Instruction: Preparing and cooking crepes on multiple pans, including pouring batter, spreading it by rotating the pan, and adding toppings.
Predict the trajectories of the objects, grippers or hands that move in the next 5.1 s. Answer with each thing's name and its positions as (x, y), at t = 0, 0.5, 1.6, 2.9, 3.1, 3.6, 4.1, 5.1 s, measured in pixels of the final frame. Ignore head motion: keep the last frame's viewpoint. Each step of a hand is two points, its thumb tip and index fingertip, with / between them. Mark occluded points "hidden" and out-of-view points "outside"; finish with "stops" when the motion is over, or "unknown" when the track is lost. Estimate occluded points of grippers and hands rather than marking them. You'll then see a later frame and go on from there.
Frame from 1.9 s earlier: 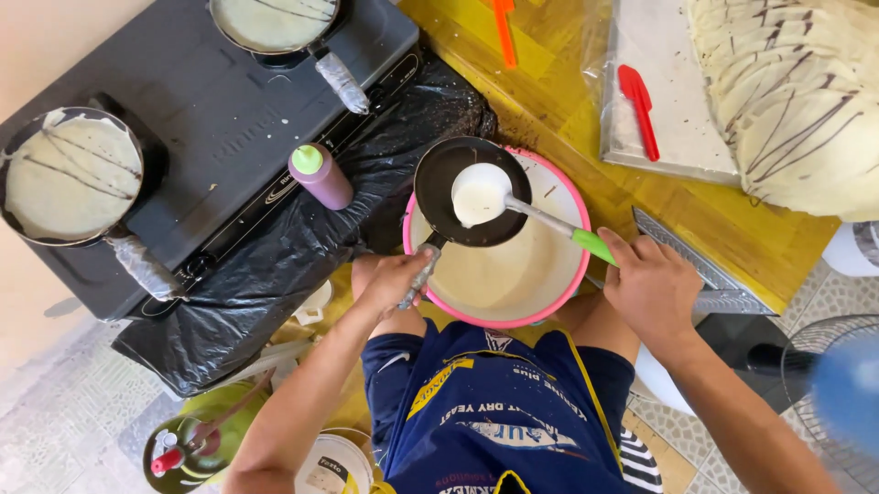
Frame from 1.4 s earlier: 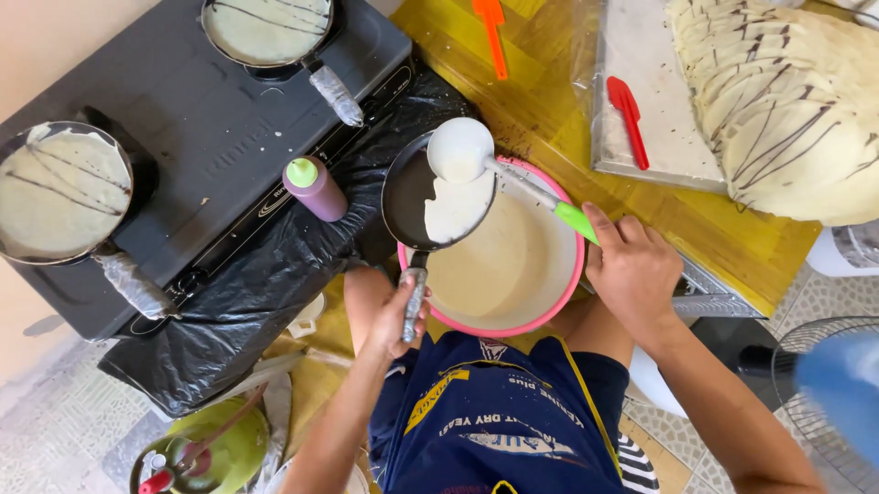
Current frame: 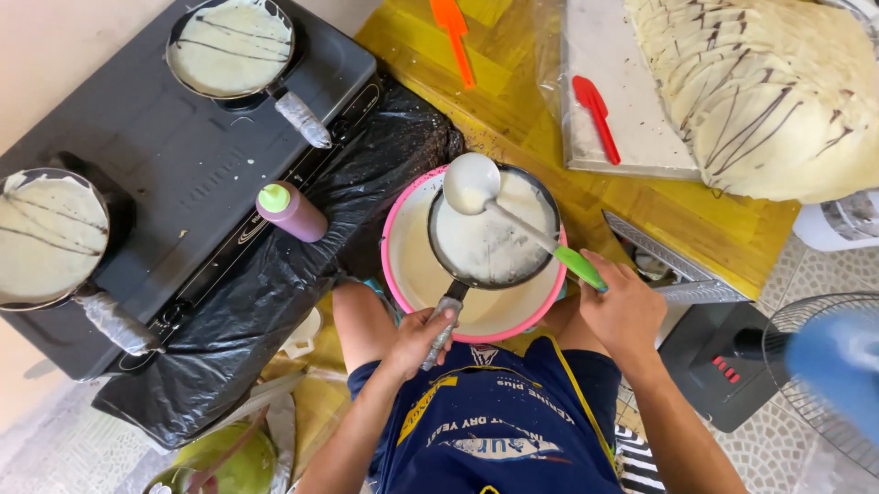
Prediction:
black frying pan with wrapped handle: (493, 228) (471, 236) (433, 240) (237, 70) stops
black frying pan with wrapped handle: (231, 47) (231, 47) (231, 47) (817, 138) (832, 113) (782, 159) (855, 105) (249, 289)
ladle with green handle: (525, 228) (529, 294) (525, 316) stops
squeeze bottle with green cap: (293, 213) (293, 213) (293, 213) (293, 213) (293, 213) (293, 213) (293, 213) (348, 219)
left hand: (451, 310)/(452, 326) (399, 306)/(386, 296) (425, 312)/(411, 315) (352, 184)/(397, 194) (436, 245)/(458, 256) (441, 259)/(457, 267) (523, 255)/(521, 249) (299, 385)/(299, 411)
right hand: (583, 281)/(585, 252) (562, 316)/(558, 303) (332, 142)/(345, 125) (724, 258)/(728, 229) (764, 240)/(757, 213) (706, 261)/(755, 241) (714, 222)/(706, 227) (321, 241)/(342, 191)

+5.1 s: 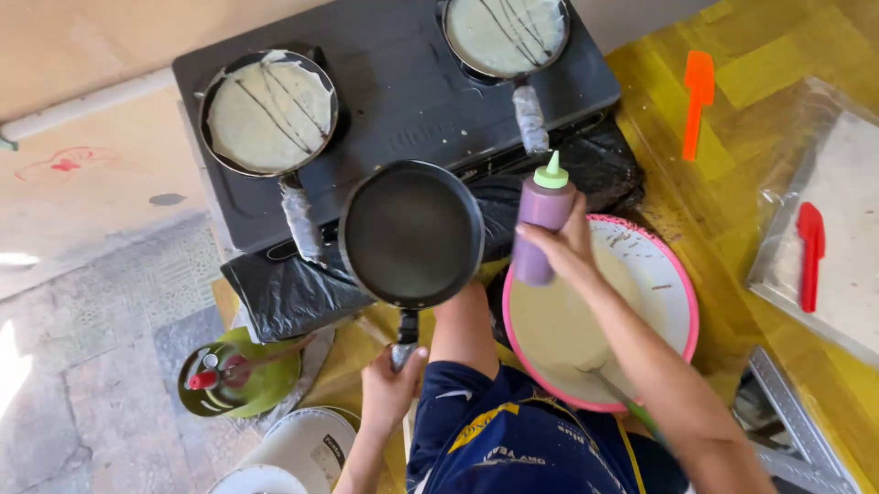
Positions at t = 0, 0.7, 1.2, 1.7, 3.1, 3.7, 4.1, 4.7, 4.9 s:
black frying pan with wrapped handle: (412, 235) (661, 336) (367, 198) (526, 248) (616, 243) (652, 214) (687, 303) (637, 270) (687, 302)
ladle with green handle: (618, 392) (618, 392) (618, 392) (601, 373) (707, 285) (680, 301) (702, 309) (694, 346) (643, 370)
squeeze bottle with green cap: (543, 222) (741, 402) (527, 213) (479, 188) stops
left hand: (423, 349)/(412, 372) (583, 396)/(558, 400) (428, 350)/(410, 351) (474, 353)/(446, 352) (554, 295)/(536, 314) (593, 301)/(584, 318) (606, 341)/(584, 351) (550, 323)/(525, 317) (548, 313)/(542, 315)
right hand: (515, 233)/(553, 195) (718, 413)/(741, 390) (507, 232)/(543, 191) (600, 381)/(614, 373) (765, 379)/(769, 350) (747, 393)/(749, 363) (736, 390)/(756, 363) (732, 414)/(740, 394) (682, 411)/(680, 400)

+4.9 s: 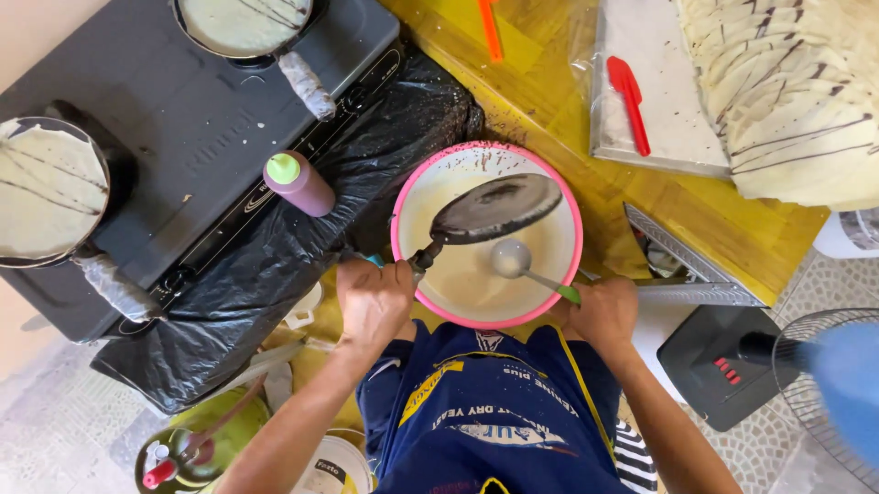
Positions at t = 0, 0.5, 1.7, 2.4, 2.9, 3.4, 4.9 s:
black frying pan with wrapped handle: (496, 210) (482, 228) (157, 118) (69, 182) stops
black frying pan with wrapped handle: (41, 191) (41, 191) outside (708, 24) outside outside (533, 249)
ladle with green handle: (540, 279) (525, 295) hidden (544, 306) stops
squeeze bottle with green cap: (299, 185) (299, 185) (299, 185) (299, 185) (299, 185) (299, 185) (585, 273)
left hand: (399, 273)/(398, 277) (406, 287)/(408, 289) (221, 240)/(236, 248) unknown
right hand: (577, 300)/(573, 291) (544, 321)/(549, 305) (31, 207)/(28, 221) (698, 144)/(691, 136) (759, 72)/(786, 30) (710, 32)/(723, 17) (570, 302)/(582, 261)

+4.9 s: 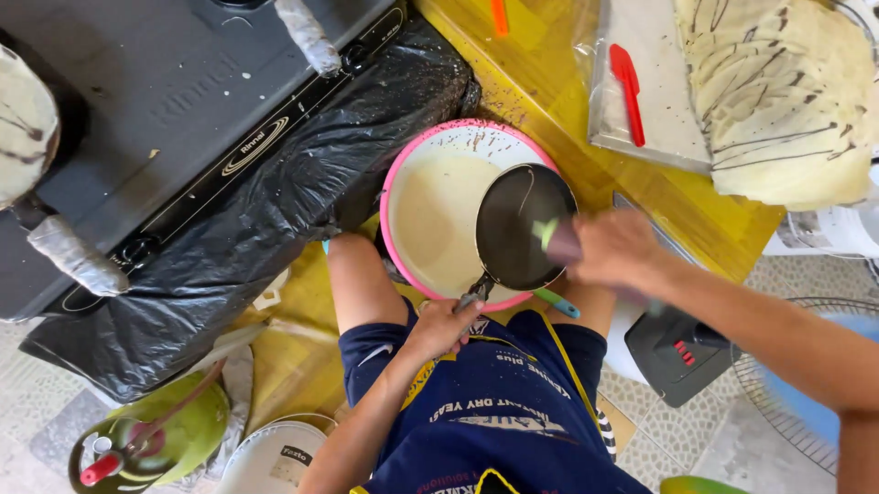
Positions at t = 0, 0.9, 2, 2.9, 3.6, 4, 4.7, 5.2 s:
black frying pan with wrapped handle: (526, 228) (129, 224) (451, 181) (441, 147) (535, 201) (534, 194) (495, 217) (482, 193)
ladle with green handle: (547, 295) (547, 295) (565, 242) (536, 172) (571, 199) (588, 181) (520, 279) (526, 290)
squeeze bottle with green cap: (584, 250) (306, 139) stops
left hand: (477, 304)/(471, 327) (278, 368)/(296, 361) (404, 256)/(378, 259) (440, 256)/(448, 273) (485, 274)/(472, 293) (481, 287)/(476, 306) (417, 278)/(409, 285) (422, 275)/(403, 281)
right hand: (570, 278)/(581, 238) (298, 167)/(325, 115) (627, 271)/(620, 249) (613, 233)/(602, 206) (608, 258)/(618, 230) (626, 251)/(641, 224) (547, 300)/(547, 296) (543, 225)/(544, 216)

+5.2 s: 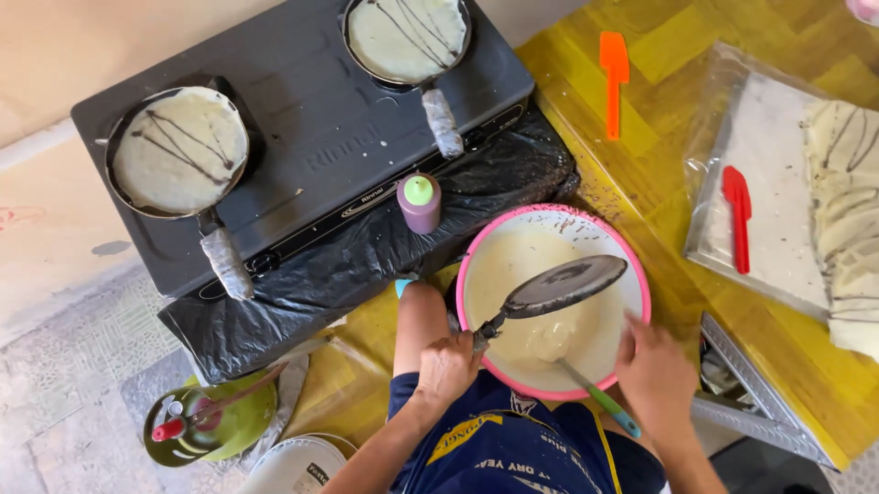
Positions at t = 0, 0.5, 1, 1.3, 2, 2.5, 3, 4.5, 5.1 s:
black frying pan with wrapped handle: (407, 33) (405, 15) (710, 102) (856, 179) outside (612, 104) (227, 257) (393, 217) (485, 295)
black frying pan with wrapped handle: (564, 285) (551, 191) (412, 33) (406, 36) stops
squeeze bottle with green cap: (419, 203) (419, 203) (419, 203) (419, 203) (419, 203) (419, 203) (411, 203) (535, 227) (416, 210)
left hand: (486, 347)/(467, 347) (508, 285)/(498, 309) (444, 107)/(459, 127) (431, 108)/(448, 123) (454, 184)/(500, 197) (624, 302)/(592, 254) (318, 390)/(311, 395) (409, 366)/(406, 371) (443, 388)/(433, 403)
right hand: (621, 336)/(624, 327) (433, 88)/(427, 99) (736, 246)/(699, 218) (835, 305)/(812, 278) outside (654, 243)/(613, 251) (386, 234)/(430, 180) (509, 238)/(545, 202) (600, 400)/(602, 388)

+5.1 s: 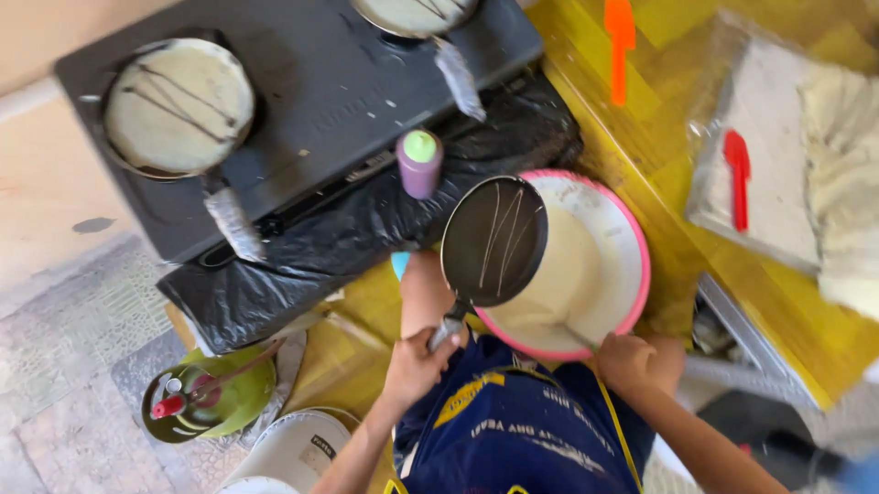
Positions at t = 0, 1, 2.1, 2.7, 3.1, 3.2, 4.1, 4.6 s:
black frying pan with wrapped handle: (494, 242) (569, 215) (604, 241) (632, 224) (631, 221) (615, 216) (576, 193) (592, 192)
ladle with green handle: (580, 339) (650, 254) (678, 251) (740, 282) (739, 277) (715, 281) (683, 277) (695, 265)
left hand: (455, 333)/(445, 350) (514, 268)/(501, 286) (557, 273)/(541, 291) (555, 303)/(539, 314) (556, 296)/(541, 311) (545, 288)/(531, 301) (511, 274)/(497, 281) (524, 270)/(508, 269)
right hand: (598, 349)/(599, 338) (704, 321)/(706, 295) (695, 314)/(713, 291) (743, 350)/(772, 331) (742, 346)/(772, 329) (728, 348)/(756, 332) (694, 348)/(713, 332) (700, 342)/(723, 323)

